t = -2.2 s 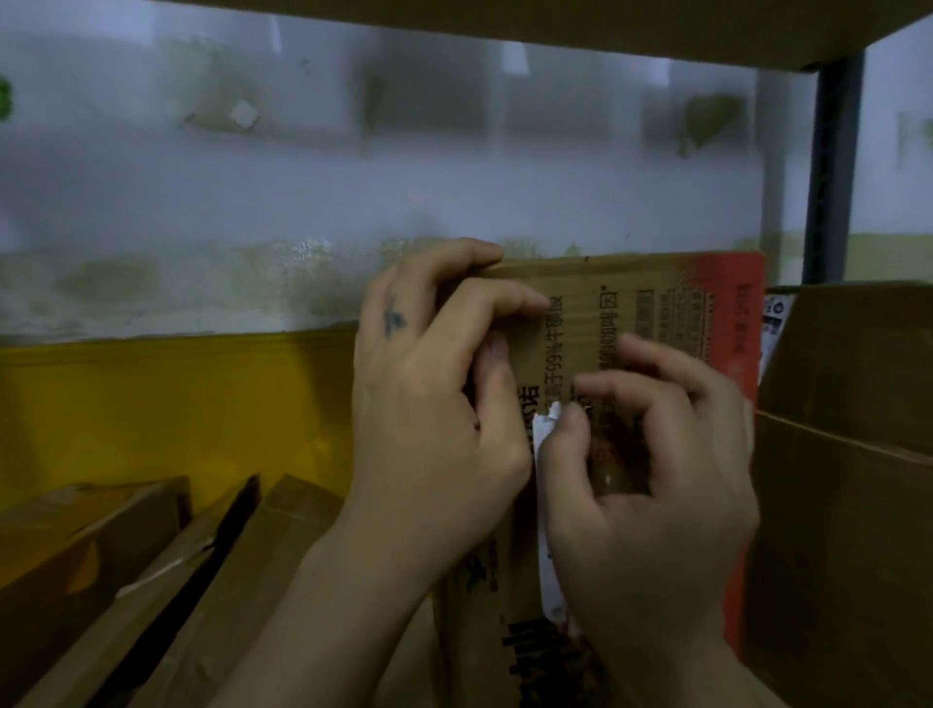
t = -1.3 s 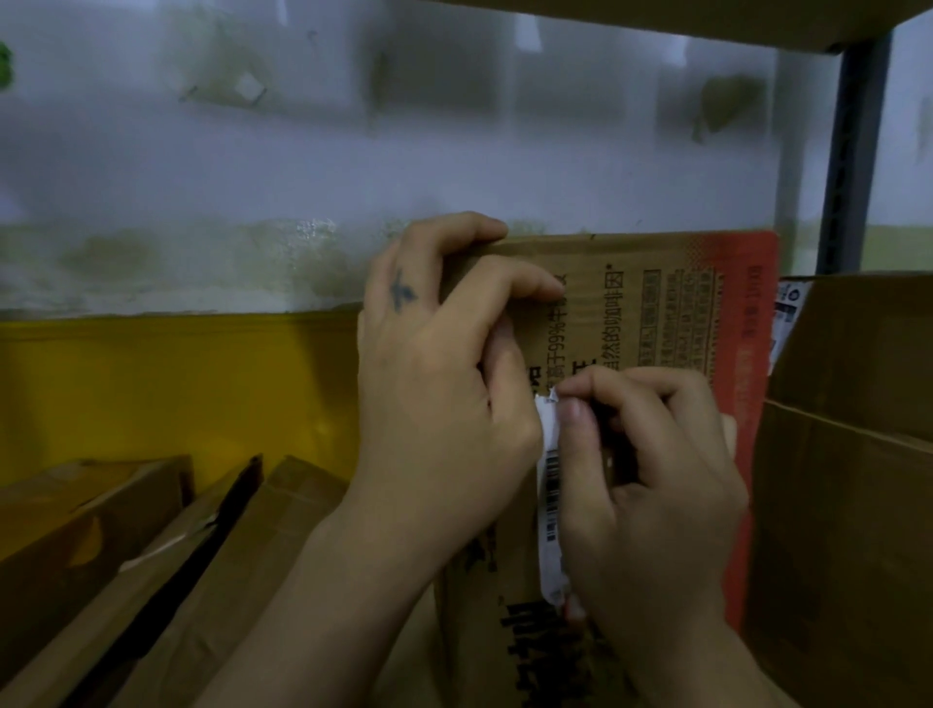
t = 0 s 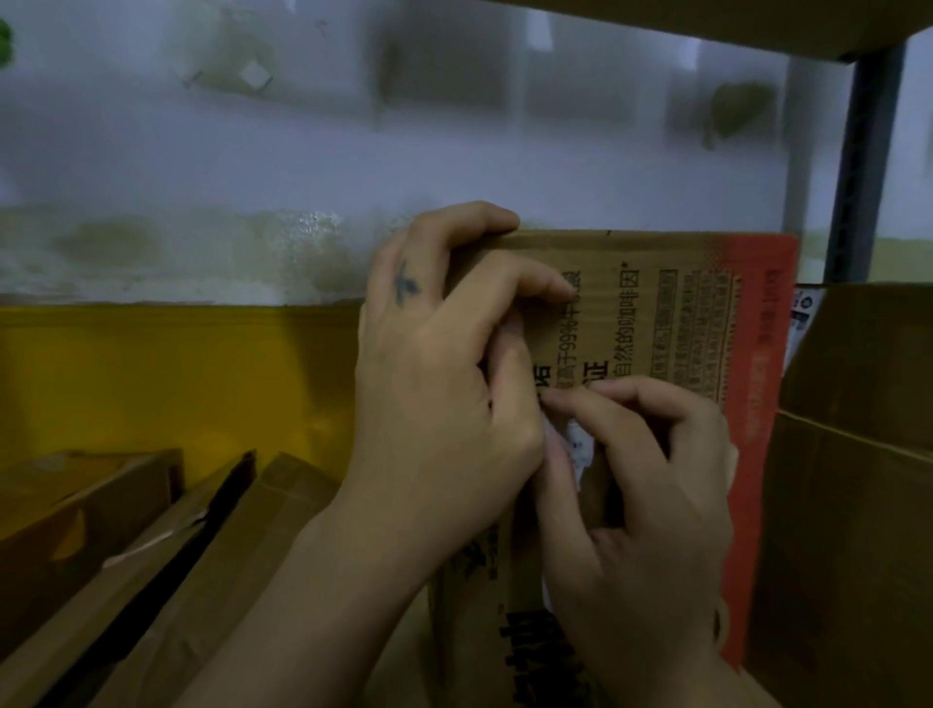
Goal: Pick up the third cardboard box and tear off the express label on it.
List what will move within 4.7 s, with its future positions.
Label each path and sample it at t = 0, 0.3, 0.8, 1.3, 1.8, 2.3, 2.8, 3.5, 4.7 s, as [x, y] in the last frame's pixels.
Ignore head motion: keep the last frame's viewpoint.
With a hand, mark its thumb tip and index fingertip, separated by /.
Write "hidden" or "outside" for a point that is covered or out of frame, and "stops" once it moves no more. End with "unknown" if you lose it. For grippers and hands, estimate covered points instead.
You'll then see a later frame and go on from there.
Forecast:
torn white barcode express label: [571, 455] [573, 450] [574, 456] [572, 465] [563, 466] [549, 453] [558, 508] stops
left hand: [502, 319]/[544, 290] [499, 314]/[536, 294] [499, 319]/[533, 303] [499, 321]/[532, 305] [499, 323]/[532, 307] [500, 324]/[534, 305] [503, 319]/[538, 303] [506, 324]/[537, 309] [514, 327]/[540, 311]
right hand: [549, 428]/[552, 381] [553, 419]/[555, 387] [557, 409]/[554, 384] [559, 411]/[557, 387] [556, 413]/[555, 386] [571, 442]/[562, 429] [575, 424]/[580, 383] [579, 413]/[568, 400] [584, 423]/[576, 410]

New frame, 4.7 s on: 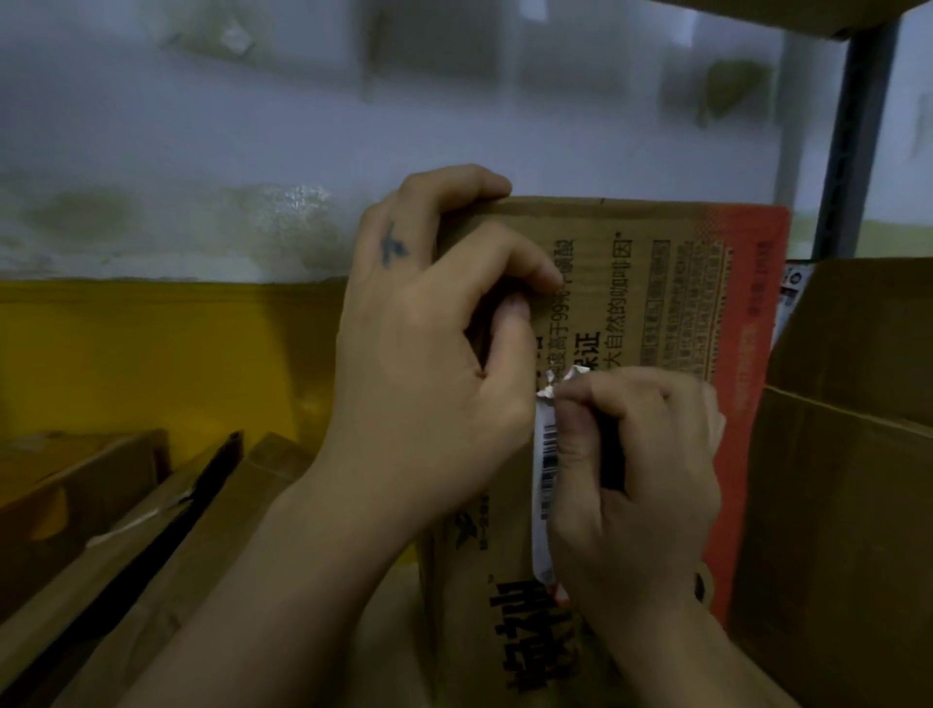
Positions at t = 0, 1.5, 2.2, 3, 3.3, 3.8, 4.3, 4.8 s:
right hand: [576, 394]/[567, 381] [609, 407]/[625, 367] [584, 379]/[571, 386] [565, 381]/[567, 365] [566, 375]/[558, 377] [621, 386]/[608, 390] [551, 392]/[546, 383] [578, 404]/[561, 410]

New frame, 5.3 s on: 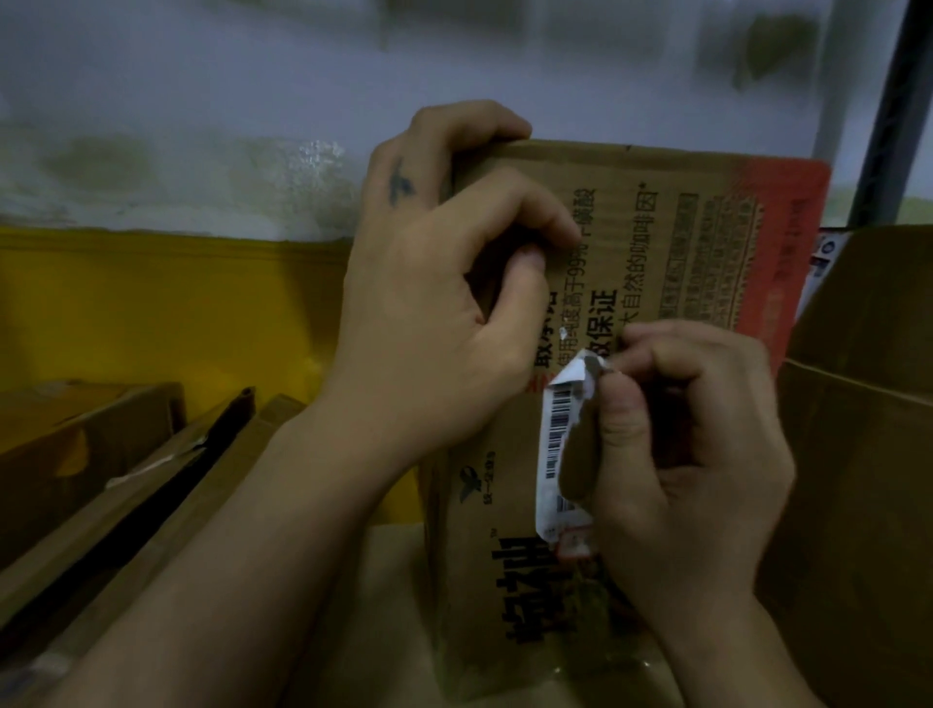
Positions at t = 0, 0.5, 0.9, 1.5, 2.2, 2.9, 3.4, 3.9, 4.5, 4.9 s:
brown and red energy drink cardboard box: [602, 406] [602, 406] [611, 406] [598, 423] [590, 433] [599, 430] [614, 434] stops
torn white barcode express label: [558, 441] [556, 450] [558, 458] [557, 460] [557, 494] [575, 542] [603, 607] [631, 616] [586, 570] [631, 595]
left hand: [526, 245]/[548, 233] [526, 245]/[546, 233] [538, 253]/[551, 235] [603, 369]/[569, 236] [596, 368]/[562, 238] [589, 432]/[557, 238] [583, 460]/[569, 252] [564, 437]/[563, 256] [603, 455]/[566, 259] [589, 458]/[568, 259]
right hand: [626, 366]/[619, 358] [587, 366]/[577, 365] [595, 384]/[599, 385] [605, 422]/[594, 421] [592, 529]/[574, 551] [619, 630]/[609, 630] [601, 653]/outside [666, 662]/[615, 552] [569, 574]/[579, 644] [638, 565]/[614, 619]

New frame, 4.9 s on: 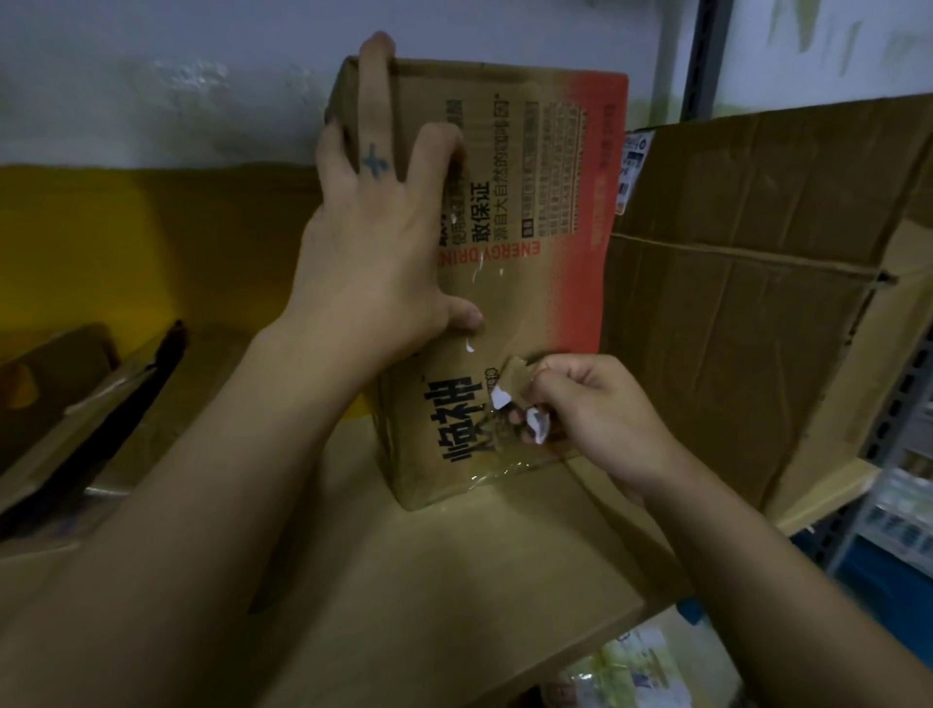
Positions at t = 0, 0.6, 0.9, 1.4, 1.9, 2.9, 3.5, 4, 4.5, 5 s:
torn white barcode express label: [522, 404] [535, 403] [553, 419] [521, 400] [462, 400] [481, 454] [514, 412] stops
left hand: [484, 314]/[450, 159] [489, 311]/[447, 166] [491, 317]/[459, 175] [525, 411]/[490, 377] [496, 382]/[503, 399] [495, 449]/[488, 432] [526, 417]/[513, 405] [527, 421]/[502, 426] [516, 417]/[501, 424] [507, 410]/[503, 416]
right hand: [525, 383]/[510, 416] [535, 371]/[531, 399] [538, 390]/[521, 409] [503, 374]/[500, 391] [567, 371]/[587, 340] [522, 403]/[508, 431] [521, 409]/[514, 418] [519, 411]/[509, 417] [520, 419]/[511, 418] [515, 420]/[508, 427]

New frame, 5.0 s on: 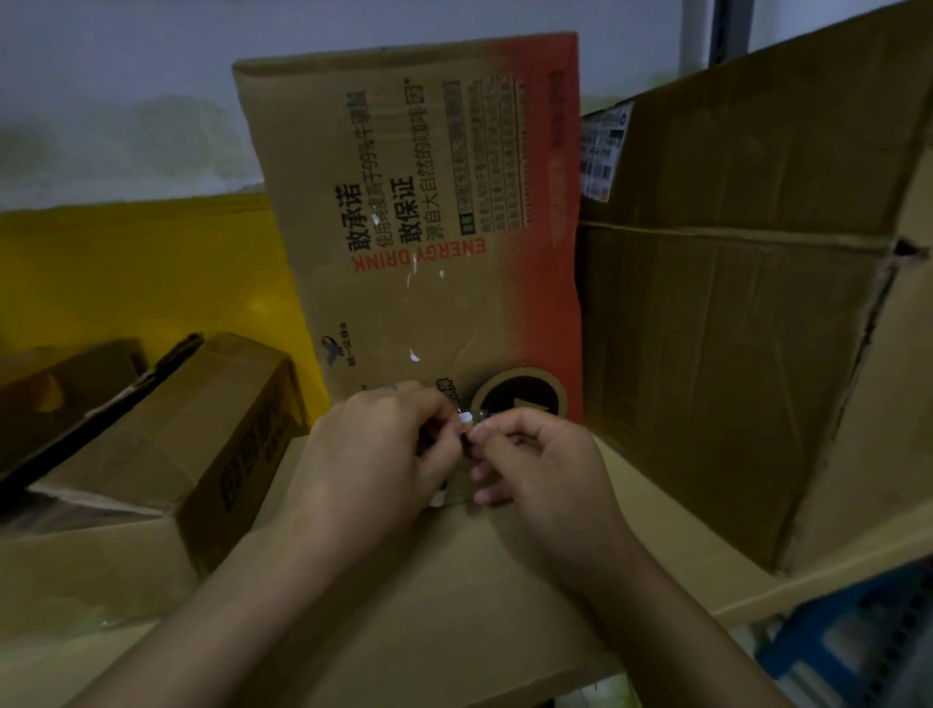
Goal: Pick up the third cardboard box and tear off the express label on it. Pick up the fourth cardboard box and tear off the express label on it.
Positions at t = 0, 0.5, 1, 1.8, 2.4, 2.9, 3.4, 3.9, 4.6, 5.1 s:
torn white barcode express label: [464, 423] [454, 434] [442, 453] [430, 490] [522, 493] outside outside hidden hidden hidden
left hand: [460, 422]/[457, 428] [448, 417]/[443, 426] [423, 419]/[419, 434] [399, 442]/[397, 471] [472, 444]/[478, 454] outside outside outside [366, 365]/[336, 300] [369, 221]/[200, 71]
right hand: [474, 433]/[464, 440] [478, 436]/[470, 446] [475, 438]/[470, 452] [450, 467]/[443, 417] [538, 513]/[518, 472] outside outside outside [425, 387]/[435, 297] [401, 239]/[541, 79]

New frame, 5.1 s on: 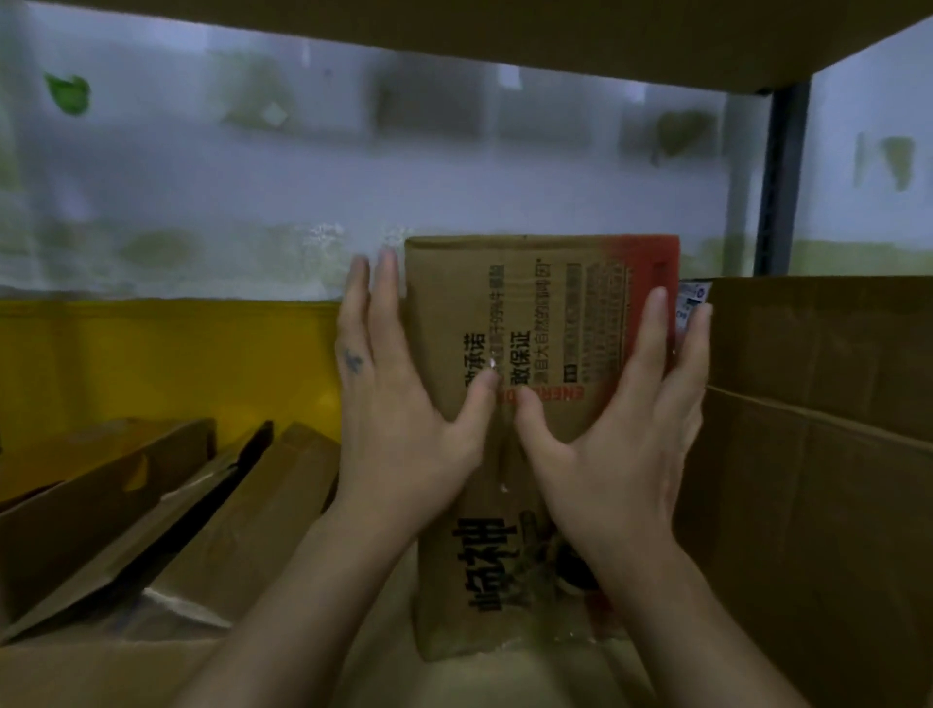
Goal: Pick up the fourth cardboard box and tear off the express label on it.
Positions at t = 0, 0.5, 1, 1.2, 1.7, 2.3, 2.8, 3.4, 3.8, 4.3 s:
brown and red energy drink cardboard box: [536, 441] [557, 448] [560, 451] [560, 451] [563, 445] [561, 445] [561, 446] [564, 443] [561, 441] [567, 437]
left hand: [492, 367]/[387, 247] [489, 290]/[453, 233] [488, 295]/[455, 231] [488, 295]/[455, 231] [490, 303]/[455, 226] [491, 303]/[458, 226] [497, 315]/[462, 228] stops
right hand: [516, 385]/[665, 282] [499, 355]/[562, 263] [514, 375]/[510, 344] [527, 388]/[514, 358] [509, 398]/[510, 349] [506, 404]/[505, 357] [529, 399]/[504, 377] [511, 404]/[506, 355] [509, 406]/[501, 366] [545, 384]/[568, 393]

